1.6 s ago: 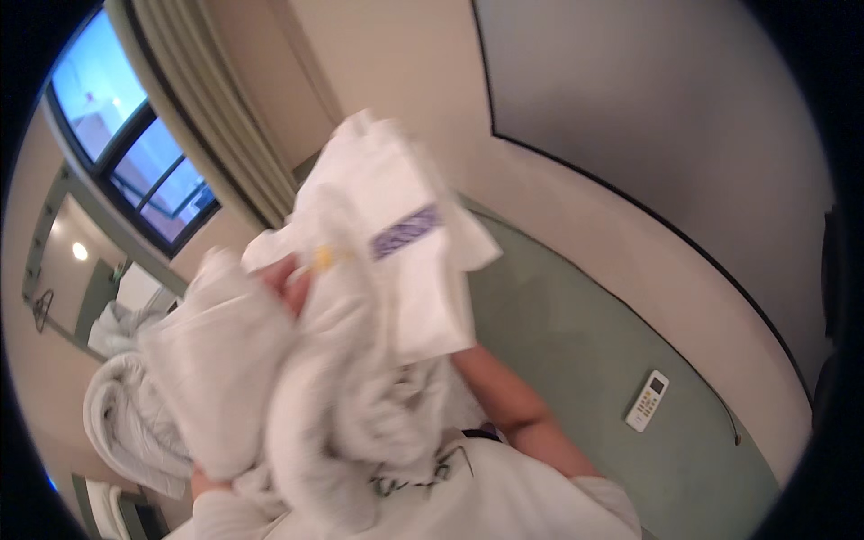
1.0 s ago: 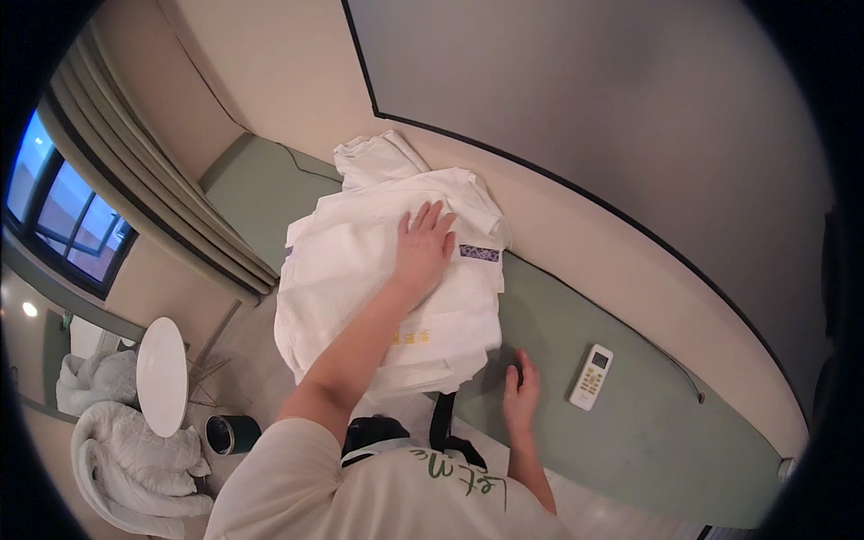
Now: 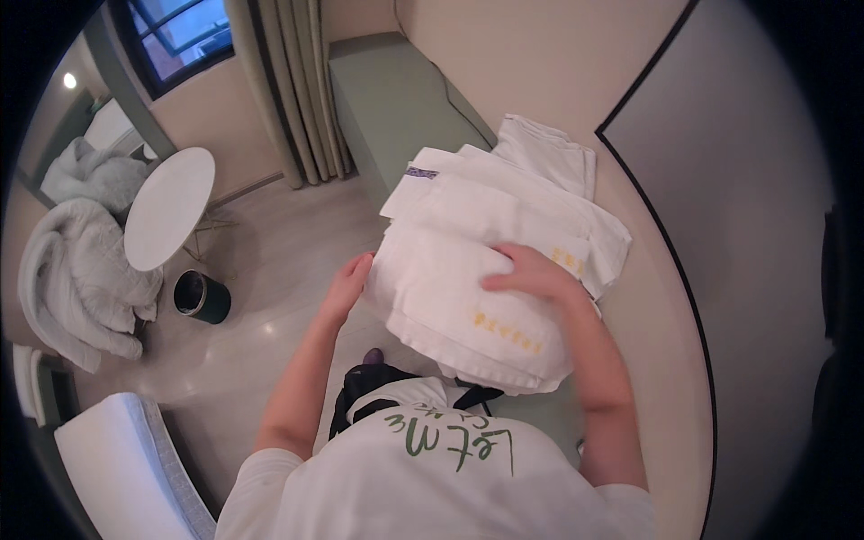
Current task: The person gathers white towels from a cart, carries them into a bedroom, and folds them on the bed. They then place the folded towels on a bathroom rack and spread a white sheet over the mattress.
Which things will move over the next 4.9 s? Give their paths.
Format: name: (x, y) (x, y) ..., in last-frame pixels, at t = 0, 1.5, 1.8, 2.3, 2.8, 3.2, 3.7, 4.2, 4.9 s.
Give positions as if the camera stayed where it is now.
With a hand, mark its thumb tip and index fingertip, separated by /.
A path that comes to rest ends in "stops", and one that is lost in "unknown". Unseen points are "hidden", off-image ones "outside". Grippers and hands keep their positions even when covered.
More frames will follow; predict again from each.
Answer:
white bath towel with gold lettering: hidden (164, 469) (213, 528) outside outside outside outside stops
white bath towel with gold lettering: hidden (497, 309) (241, 375) (58, 392) (122, 481) (122, 471) stops
small folded white hand towels: (479, 313) hidden hidden (67, 351) (121, 437) hidden hidden hidden hidden
left hand: (369, 259)/(367, 252) (173, 484)/(165, 490) (192, 516)/(189, 523) outside outside unknown
right hand: (486, 285)/(489, 252) (492, 260)/(508, 248) (299, 245)/(332, 203) unknown

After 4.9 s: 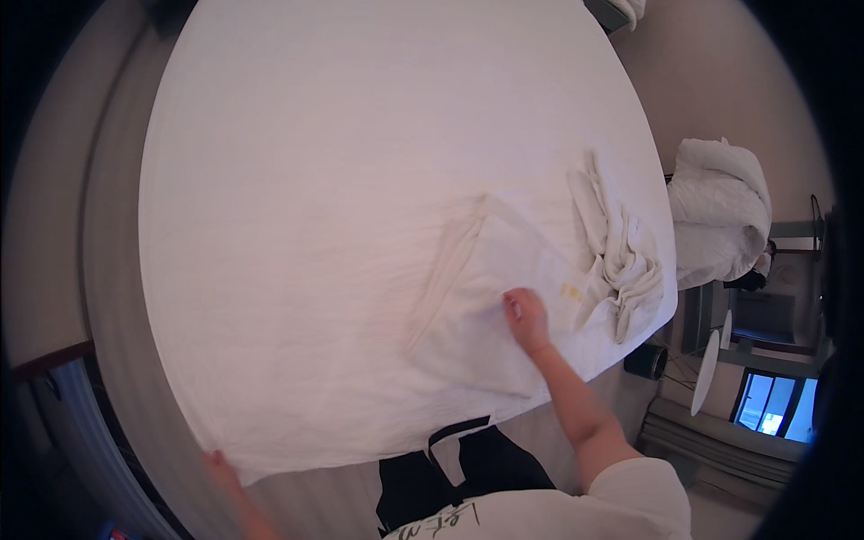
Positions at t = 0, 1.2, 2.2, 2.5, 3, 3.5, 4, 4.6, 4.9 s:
white bath towel with gold lettering: (489, 297) (640, 350) hidden hidden hidden hidden (458, 416) (406, 349) (406, 350)
left hand: (218, 452)/(202, 447) (635, 348)/(625, 348) unknown
right hand: (503, 304)/(505, 300) (666, 365)/(668, 358) (671, 321)/(665, 304) (795, 233)/(784, 225) unknown

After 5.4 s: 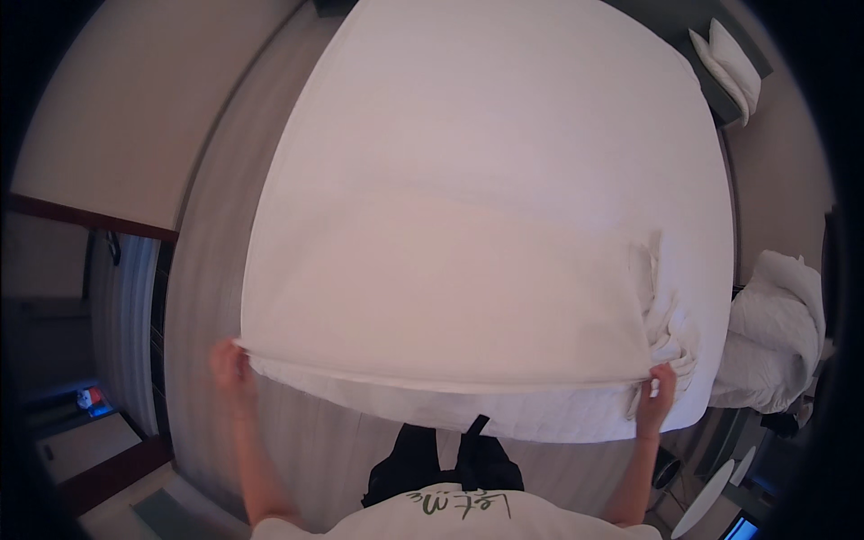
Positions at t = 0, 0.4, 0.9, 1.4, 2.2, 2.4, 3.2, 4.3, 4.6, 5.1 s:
white bath towel with gold lettering: (445, 297) (452, 334) (453, 339) (442, 335) (498, 337) (501, 341) (487, 326) (311, 294) (313, 306) (313, 306)
left hand: (243, 357)/(239, 346) (397, 365)/(396, 343) (309, 294)/(297, 278) (329, 340)/(317, 325) (415, 292)/(418, 268) (480, 270)/(485, 247) (466, 256)/(484, 256) (310, 346)/(301, 340) (279, 315)/(255, 308) (386, 379)/(390, 357)
right hand: (646, 383)/(651, 374) (470, 371)/(478, 348) (609, 333)/(626, 321) (368, 407)/(359, 385) (436, 373)/(439, 365) (508, 400)/(509, 402) (500, 414)/(502, 409) (333, 361)/(325, 352) (363, 394)/(348, 386) (542, 377)/(543, 368)

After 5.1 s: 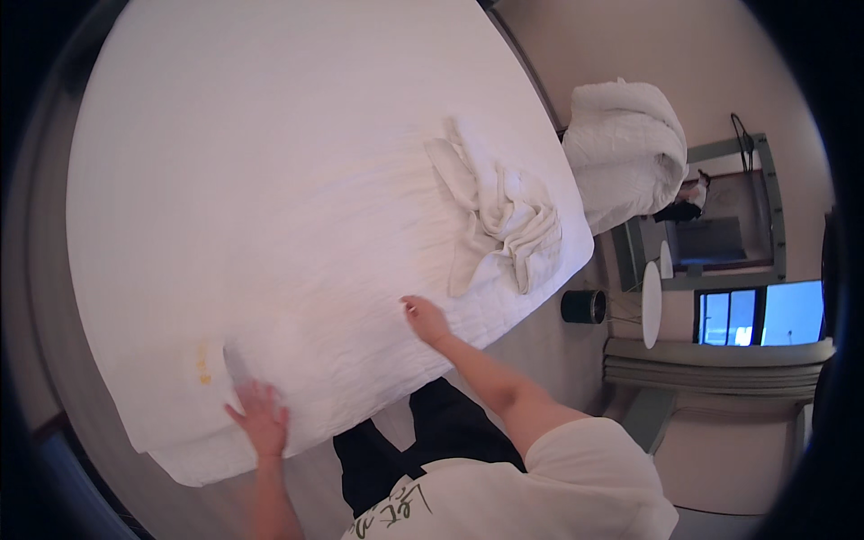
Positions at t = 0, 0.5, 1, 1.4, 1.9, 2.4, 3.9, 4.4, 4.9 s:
white bath towel with gold lettering: (497, 209) (489, 211) (498, 208) (413, 244) (401, 242) (428, 241) (653, 127) (629, 155) (687, 173)
small folded white hand towels: hidden hidden hidden (453, 314) (456, 316) (540, 236) stops
left hand: (278, 411)/(264, 389) (442, 311)/(436, 294) (434, 295)/(428, 291) (304, 387)/(293, 370) (415, 215)/(404, 202) (419, 204)/(414, 199) (503, 224)/(500, 192) (434, 290)/(421, 276) (763, 170)/(767, 143)
right hand: (409, 312)/(403, 303) (507, 260)/(505, 238) (510, 257)/(510, 235) (488, 263)/(487, 243) (493, 312)/(479, 286) (498, 220)/(493, 212) unknown

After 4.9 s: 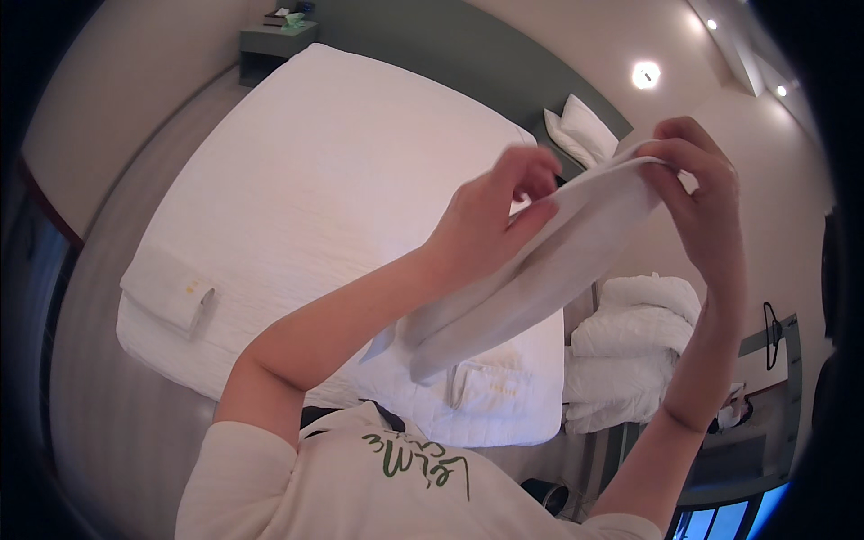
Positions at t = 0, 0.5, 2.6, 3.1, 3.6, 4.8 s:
white bath towel with gold lettering: (533, 277) (535, 258) (433, 186) (339, 340) (334, 327) (339, 331)
left hand: (545, 222)/(548, 193) (373, 325)/(385, 307) (210, 80)/(208, 76) (176, 365)/(177, 357) (234, 260)/(235, 254) (308, 334)/(308, 310)
right hand: (653, 162)/(649, 152) (741, 137)/(734, 116) (642, 244)/(640, 242) (477, 427)/(478, 426) (449, 314)/(449, 314) (335, 349)/(337, 330)

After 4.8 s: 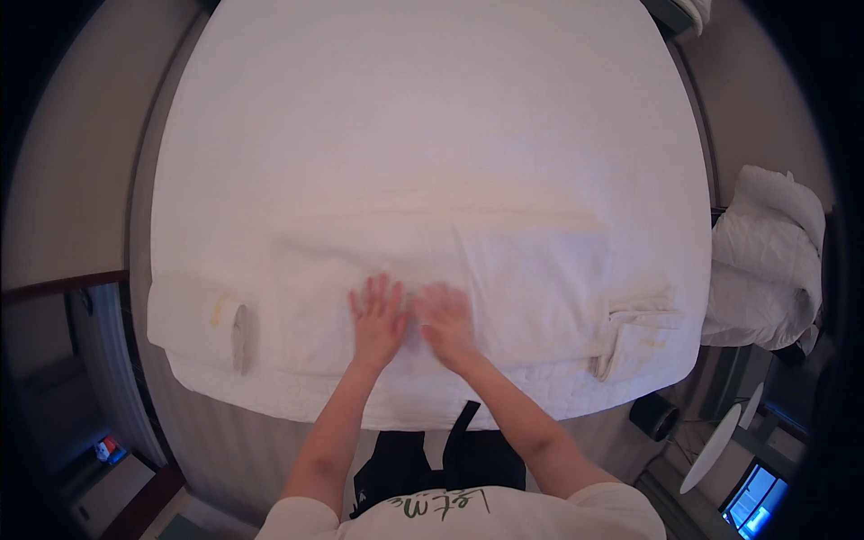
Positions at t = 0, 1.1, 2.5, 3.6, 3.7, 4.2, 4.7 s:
white bath towel with gold lettering: (439, 297) (481, 293) (491, 289) (368, 290) (375, 276) (386, 286) (386, 286)
left hand: (394, 314)/(384, 283) (383, 371)/(391, 340) (420, 240)/(436, 225) (314, 322)/(283, 310) (308, 296)/(285, 274) (211, 324)/(189, 337) (206, 348)/(204, 335)
right hand: (438, 324)/(435, 298) (402, 333)/(407, 314) (509, 375)/(512, 368) (412, 370)/(389, 350) (417, 373)/(397, 351) (446, 369)/(433, 350) (424, 353)/(407, 330)

